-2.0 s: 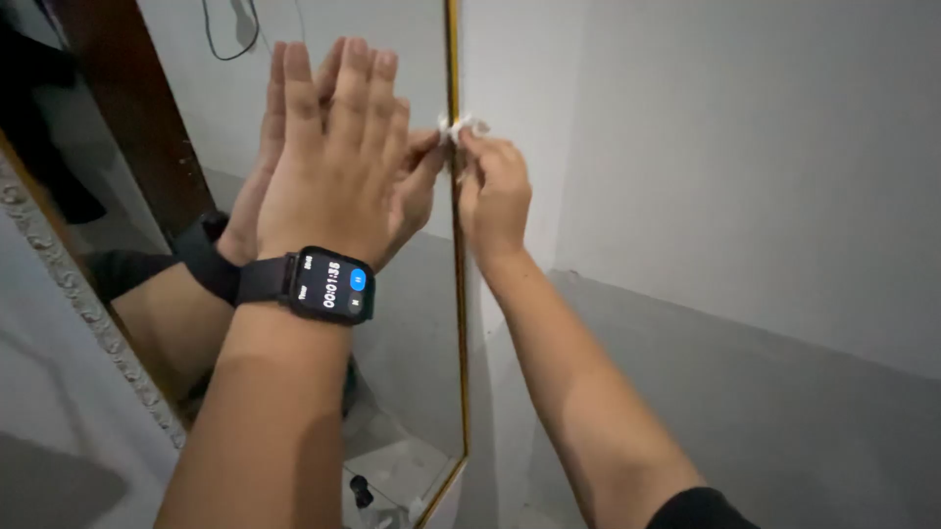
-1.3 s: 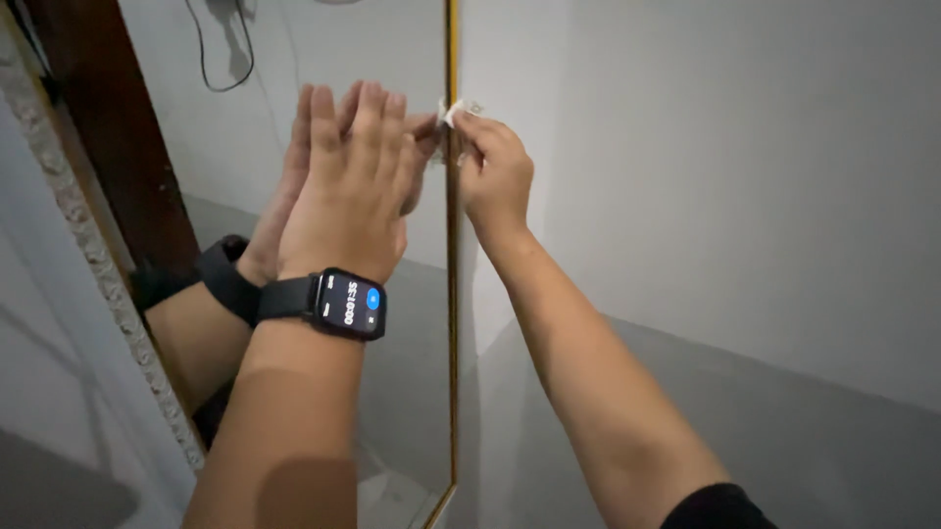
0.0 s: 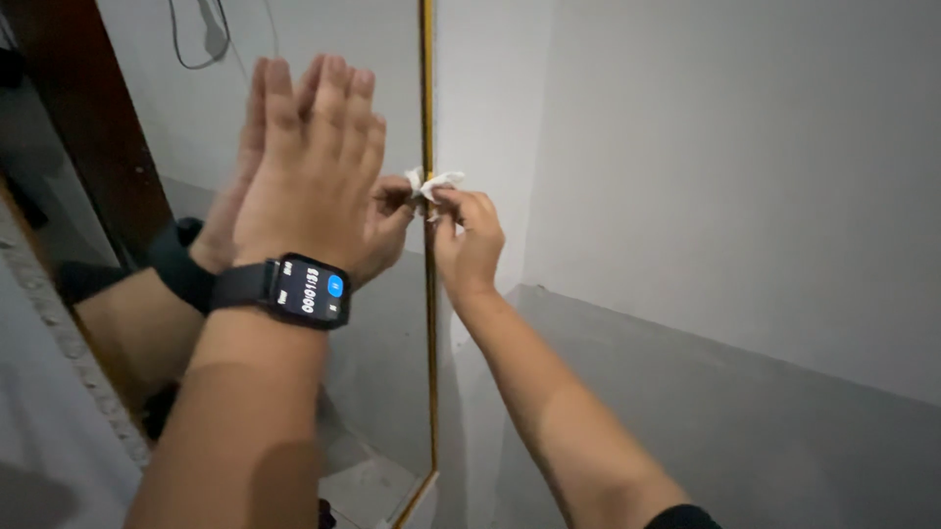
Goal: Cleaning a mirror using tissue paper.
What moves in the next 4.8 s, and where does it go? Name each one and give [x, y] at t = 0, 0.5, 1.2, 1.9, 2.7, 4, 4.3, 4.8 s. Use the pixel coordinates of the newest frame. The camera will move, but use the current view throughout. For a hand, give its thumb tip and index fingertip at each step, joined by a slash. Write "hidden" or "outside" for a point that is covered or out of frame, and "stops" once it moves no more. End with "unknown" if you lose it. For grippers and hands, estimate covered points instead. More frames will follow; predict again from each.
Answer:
crumpled white tissue: [440, 185] [443, 141] [480, 209] [457, 211] [434, 123] [429, 192] [443, 130] [438, 195]
left hand: [406, 205]/[371, 108] [367, 206]/[372, 113] [377, 205]/[372, 109] [374, 193]/[365, 105] [368, 204]/[376, 108] [365, 201]/[362, 113] [373, 196]/[375, 103] [409, 193]/[364, 98]
right hand: [446, 205]/[441, 192] [448, 149]/[453, 127] [483, 218]/[494, 198] [452, 236]/[460, 212] [441, 137]/[435, 122] [443, 196]/[434, 183] [457, 139]/[449, 128] [445, 207]/[441, 194]

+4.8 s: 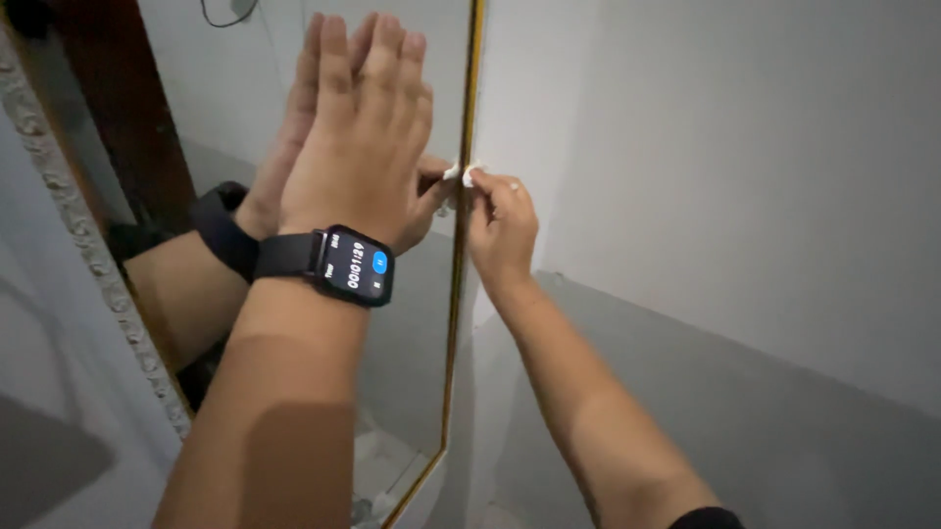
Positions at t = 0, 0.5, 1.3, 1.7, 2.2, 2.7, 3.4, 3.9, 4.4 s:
crumpled white tissue: [470, 176] [480, 141] [483, 179] [473, 195] [481, 208] [480, 222] [481, 209] [481, 273] [551, 343]
left hand: [446, 173]/[410, 72] [417, 159]/[416, 76] [403, 160]/[406, 76] [414, 183]/[420, 92] [415, 196]/[425, 94] [417, 185]/[429, 91] [463, 188]/[456, 99] [440, 160]/[428, 80] [431, 215]/[446, 138]
right hand: [477, 189]/[473, 176] [492, 151]/[485, 137] [493, 178]/[486, 169] [480, 209]/[476, 197] [491, 209]/[486, 199] [488, 236]/[483, 221] [487, 224]/[483, 212] [495, 283]/[490, 272] [565, 339]/[552, 316]

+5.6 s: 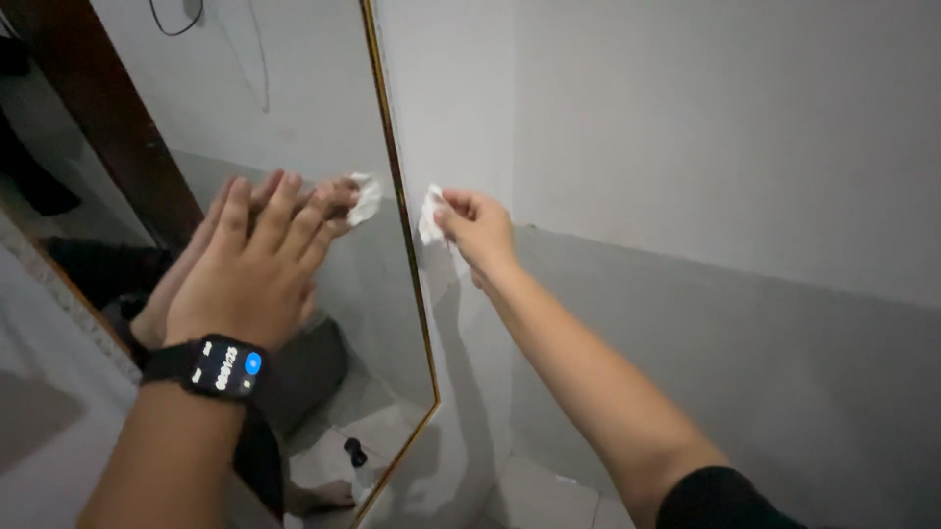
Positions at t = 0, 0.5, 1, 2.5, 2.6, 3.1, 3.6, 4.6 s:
crumpled white tissue: [432, 216] [407, 193] [432, 204] [423, 262] [422, 263] [412, 218] [426, 287] [429, 301]
right hand: [437, 212]/[437, 200] [422, 207]/[412, 197] [437, 201]/[433, 193] [430, 271]/[422, 263] [431, 274]/[423, 266] [427, 230]/[418, 222] [434, 298]/[428, 292] [436, 310]/[430, 305]

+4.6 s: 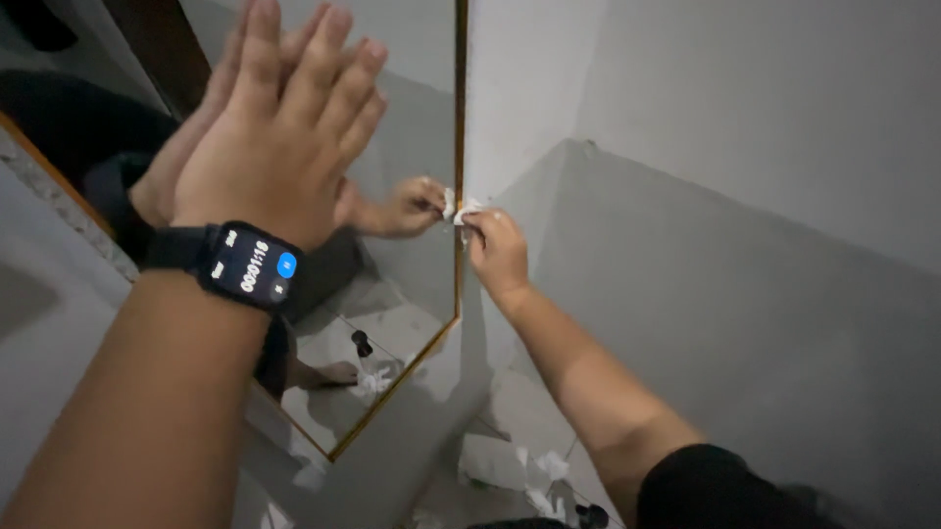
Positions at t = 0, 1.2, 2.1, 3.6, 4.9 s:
crumpled white tissue: [468, 215] [487, 189] [479, 222] [479, 277] [466, 279]
left hand: [347, 178]/[374, 79] [346, 178]/[368, 72] [347, 189]/[368, 91] [368, 202]/[341, 113] [415, 318]/[430, 279]
right hand: [475, 225]/[469, 219] [490, 201]/[483, 194] [486, 229]/[480, 223] [484, 290]/[479, 285] [473, 290]/[469, 286]

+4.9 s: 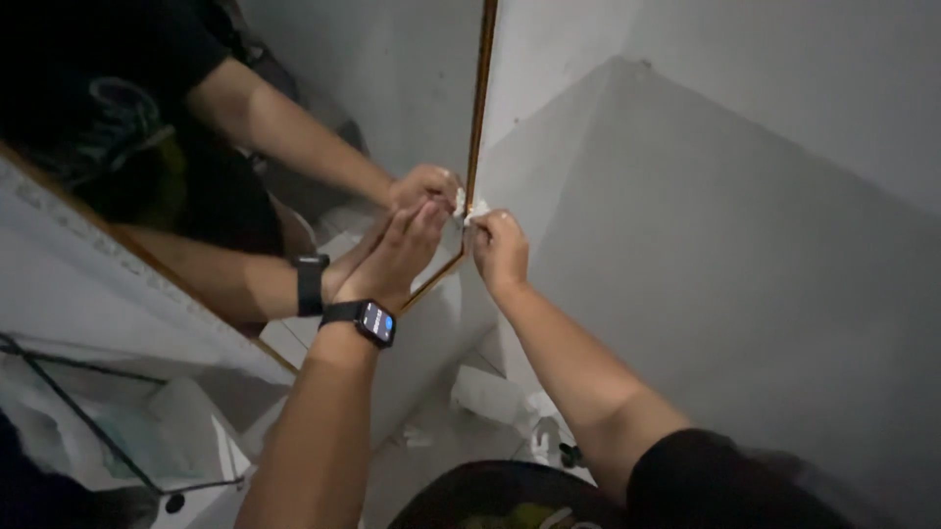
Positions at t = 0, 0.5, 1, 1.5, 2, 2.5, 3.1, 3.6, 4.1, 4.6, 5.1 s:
crumpled white tissue: [475, 215] [470, 175] [473, 217] [512, 217] [537, 242] [501, 252] [471, 232] [466, 266] [456, 243] [468, 182] [469, 227]
left hand: [416, 252]/[435, 212] [401, 262]/[427, 218] [397, 263]/[429, 223] [399, 249]/[427, 211] [401, 240]/[426, 198] [411, 241]/[429, 201] [404, 248]/[423, 210] [389, 263]/[417, 220] [390, 252]/[416, 210] [394, 236]/[416, 196] [409, 240]/[432, 200]
right hand: [481, 227]/[477, 223] [479, 184]/[472, 176] [475, 230]/[470, 226] [523, 219]/[522, 205] [560, 249]/[543, 214] [505, 246]/[501, 238] [469, 235]/[471, 235] [474, 263]/[472, 263] [465, 231]/[462, 224] [478, 177]/[475, 167] [470, 219]/[471, 214]

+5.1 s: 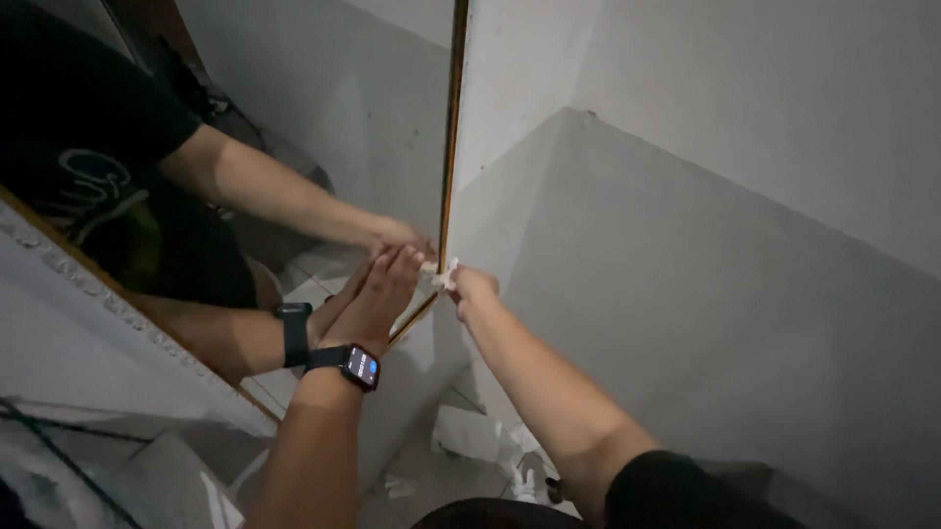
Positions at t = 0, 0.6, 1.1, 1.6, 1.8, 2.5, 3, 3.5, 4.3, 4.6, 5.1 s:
crumpled white tissue: [448, 276] [441, 217] [439, 187] [446, 176] [436, 164] [465, 68] outside [454, 66] [460, 99] [449, 181] [459, 98]
left hand: [393, 299]/[413, 259] [385, 303]/[403, 255] [408, 181]/[423, 100] [387, 183]/[412, 105] [387, 188]/[411, 107] [391, 191]/[410, 110] [385, 189]/[407, 108] [388, 193]/[408, 112] [395, 197]/[417, 112] [401, 198]/[417, 114] [397, 189]/[416, 108]
right hand: [449, 269]/[449, 264] [453, 205]/[447, 202] [447, 178]/[444, 167] [456, 169]/[453, 158] [437, 171]/[435, 162] [469, 89]/[468, 71] outside [455, 100]/[449, 71] [463, 129]/[454, 106] [452, 200]/[442, 182] [471, 121]/[460, 99]

